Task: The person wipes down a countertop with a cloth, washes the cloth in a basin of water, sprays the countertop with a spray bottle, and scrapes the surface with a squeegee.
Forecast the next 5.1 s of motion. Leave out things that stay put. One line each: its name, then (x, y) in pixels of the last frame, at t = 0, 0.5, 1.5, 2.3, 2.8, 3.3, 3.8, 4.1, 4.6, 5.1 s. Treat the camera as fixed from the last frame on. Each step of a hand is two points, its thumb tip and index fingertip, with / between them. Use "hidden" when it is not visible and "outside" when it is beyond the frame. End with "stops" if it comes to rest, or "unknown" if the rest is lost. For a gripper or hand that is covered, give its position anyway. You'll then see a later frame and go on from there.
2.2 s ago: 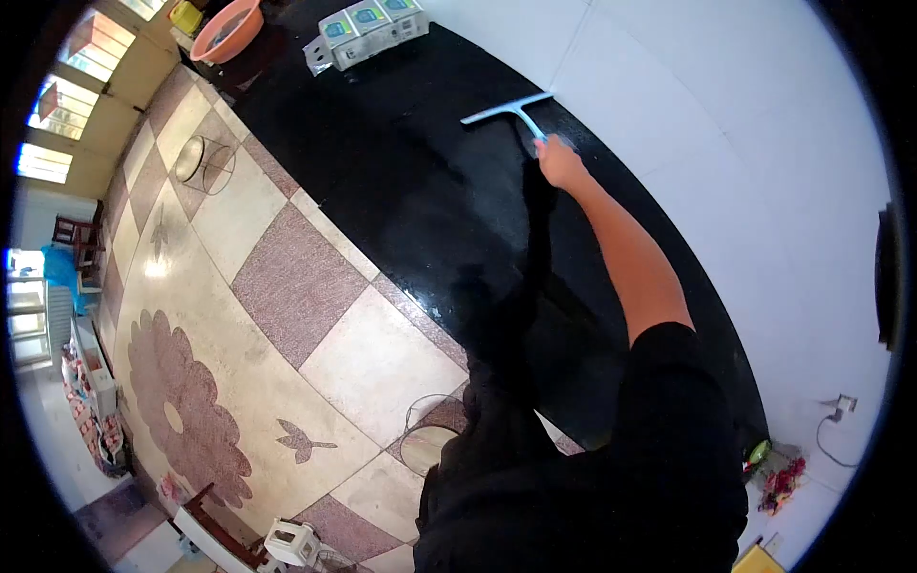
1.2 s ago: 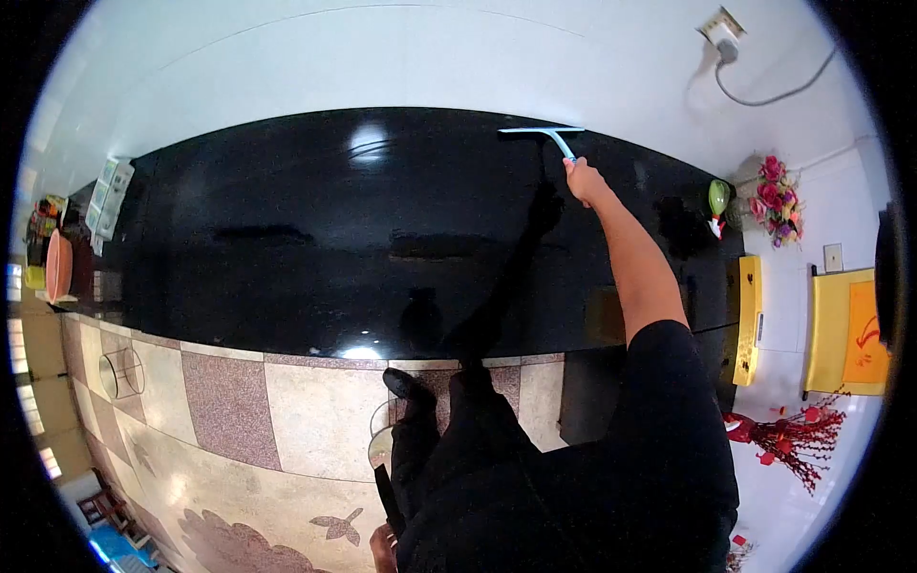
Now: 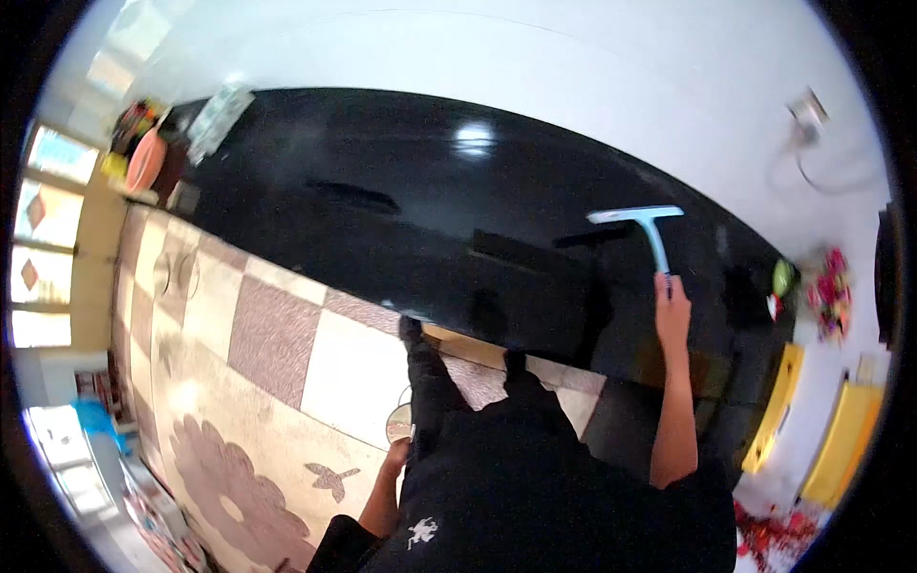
light blue squeegee: (649, 228) (242, 162) (547, 170) (696, 343) (282, 184) (254, 211) (546, 236) (660, 330) (672, 336) (220, 233)
left hand: (413, 439)/(418, 439) (333, 446)/(352, 446) (352, 424)/(360, 435) (362, 389)/(361, 397) (314, 410)/(331, 416) (335, 456)/(350, 457) (334, 420)/(345, 424) (357, 412)/(360, 422) (338, 398)/(344, 405) (274, 422)/(285, 425)
right hand: (658, 272)/(659, 281) (255, 166)/(274, 161) (597, 205)/(595, 191) (695, 384)/(708, 375) (300, 204)/(321, 202) (280, 215)/(287, 206) (582, 281)/(590, 272) (655, 376)/(664, 375) (655, 369)/(664, 381) (232, 246)/(245, 238)

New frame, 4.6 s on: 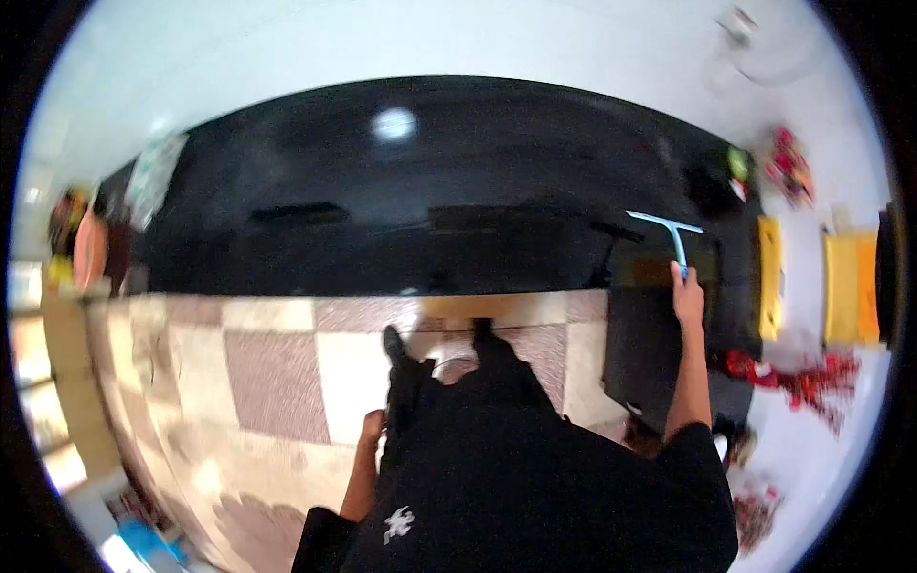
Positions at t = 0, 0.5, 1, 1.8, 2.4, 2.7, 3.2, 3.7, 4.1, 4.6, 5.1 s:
light blue squeegee: (675, 233) (201, 287) (406, 252) (633, 392) (610, 314) (391, 292) (608, 442) (676, 307) (685, 249) (686, 123) (703, 170)
left hand: (383, 410)/(390, 414) (327, 463)/(339, 461) (364, 455)/(376, 458) (386, 383)/(391, 390) (333, 407)/(342, 409) (331, 426)/(340, 429) (355, 435)/(364, 439) (402, 364)/(406, 373) (398, 368)/(403, 373) (467, 403)/(472, 407) (491, 392)/(496, 397)
right hand: (672, 265)/(681, 274) (220, 295)/(230, 282) (456, 263)/(463, 253) (644, 404)/(651, 404) (592, 354)/(597, 363) (446, 298)/(450, 290) (618, 456)/(624, 459) (662, 343)/(661, 348) (686, 277)/(692, 269) (692, 141)/(693, 128) (713, 192)/(711, 176)

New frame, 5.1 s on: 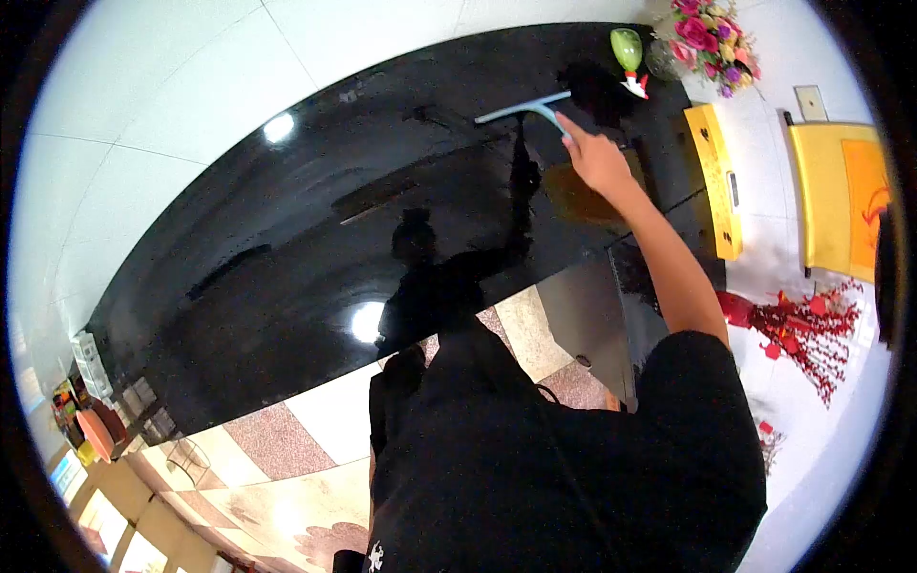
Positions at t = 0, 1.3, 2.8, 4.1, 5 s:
light blue squeegee: (540, 110) (604, 318) (563, 467) (350, 105) (509, 402)
left hand: (382, 441)/(389, 443) (362, 419)/(367, 423) (344, 446)/(355, 449) (386, 461)/(396, 460) (311, 420)/(321, 423)
right hand: (567, 139)/(560, 113) (605, 365)/(616, 364) (573, 446)/(581, 438) (361, 129)/(388, 132) (494, 433)/(502, 436)

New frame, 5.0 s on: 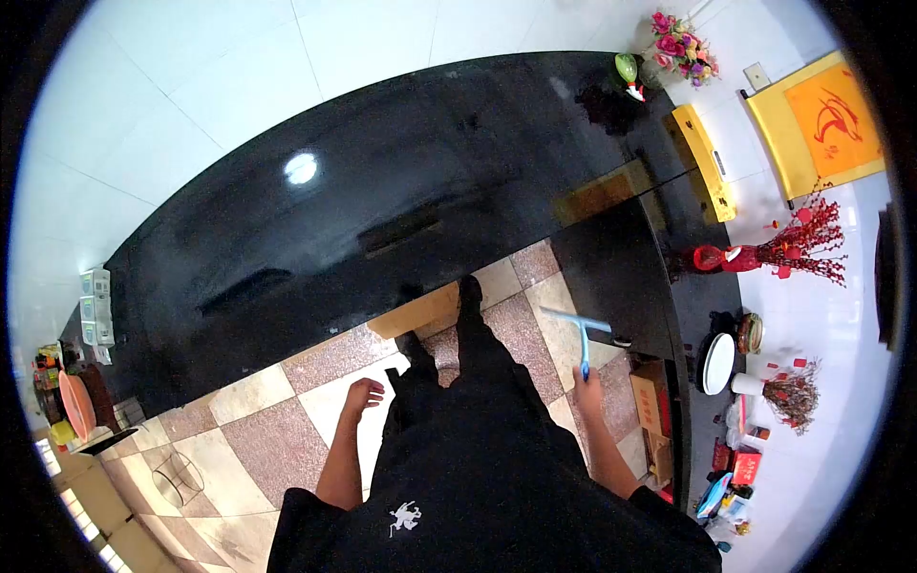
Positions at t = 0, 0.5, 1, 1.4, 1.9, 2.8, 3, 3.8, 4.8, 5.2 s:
light blue squeegee: (585, 332) (585, 270) (548, 205) (510, 257) (454, 341) (392, 455) (393, 487) (336, 514) (93, 476) (81, 424)
red spray bottle with white trigger head: (712, 258) (712, 258) (712, 258) (712, 257) (702, 252) (566, 228) (498, 263) (157, 407) (104, 391) (99, 405)
left hand: (370, 380)/(381, 386) (385, 387)/(393, 390) (575, 248)/(572, 250) (525, 295)/(512, 307) (479, 378)/(479, 389) (423, 455)/(434, 461) (414, 476)/(424, 480) (342, 498)/(349, 495) (100, 482)/(106, 482) (80, 422)/(86, 424)
right hand: (575, 368)/(581, 374) (580, 322)/(582, 341) (593, 283)/(577, 272) (711, 258)/(726, 272) (713, 239)/(711, 248) (554, 187)/(555, 178) (454, 246)/(454, 240) (138, 411)/(137, 407) (90, 390)/(88, 379) (89, 406)/(87, 399)

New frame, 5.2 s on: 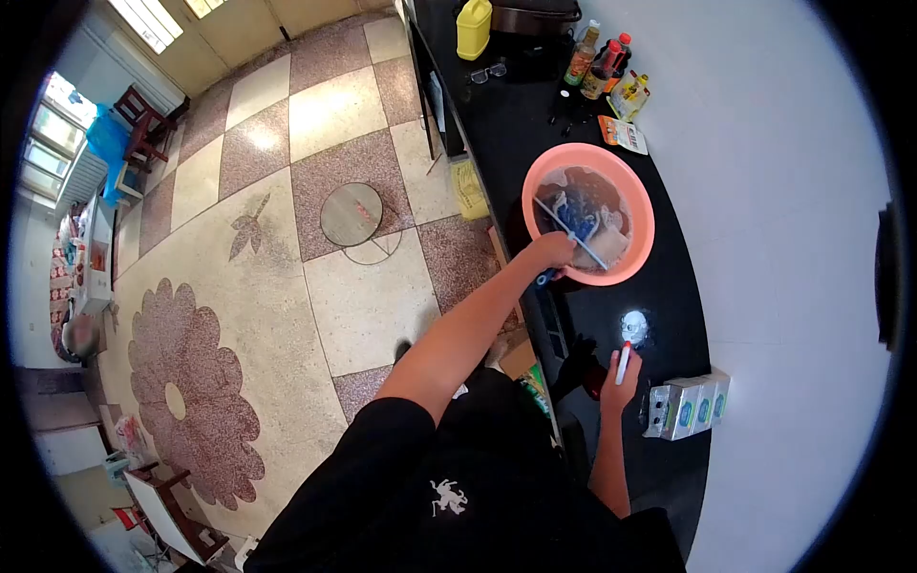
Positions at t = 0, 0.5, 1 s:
light blue squeegee: (569, 235) (537, 169) (347, 171)
red spray bottle with white trigger head: (608, 377) (521, 366) (446, 288)
left hand: (579, 249)/(565, 256) (521, 183)/(515, 192) (337, 183)/(338, 187)
right hand: (617, 354)/(625, 351) (537, 342)/(547, 338) (440, 295)/(443, 278)

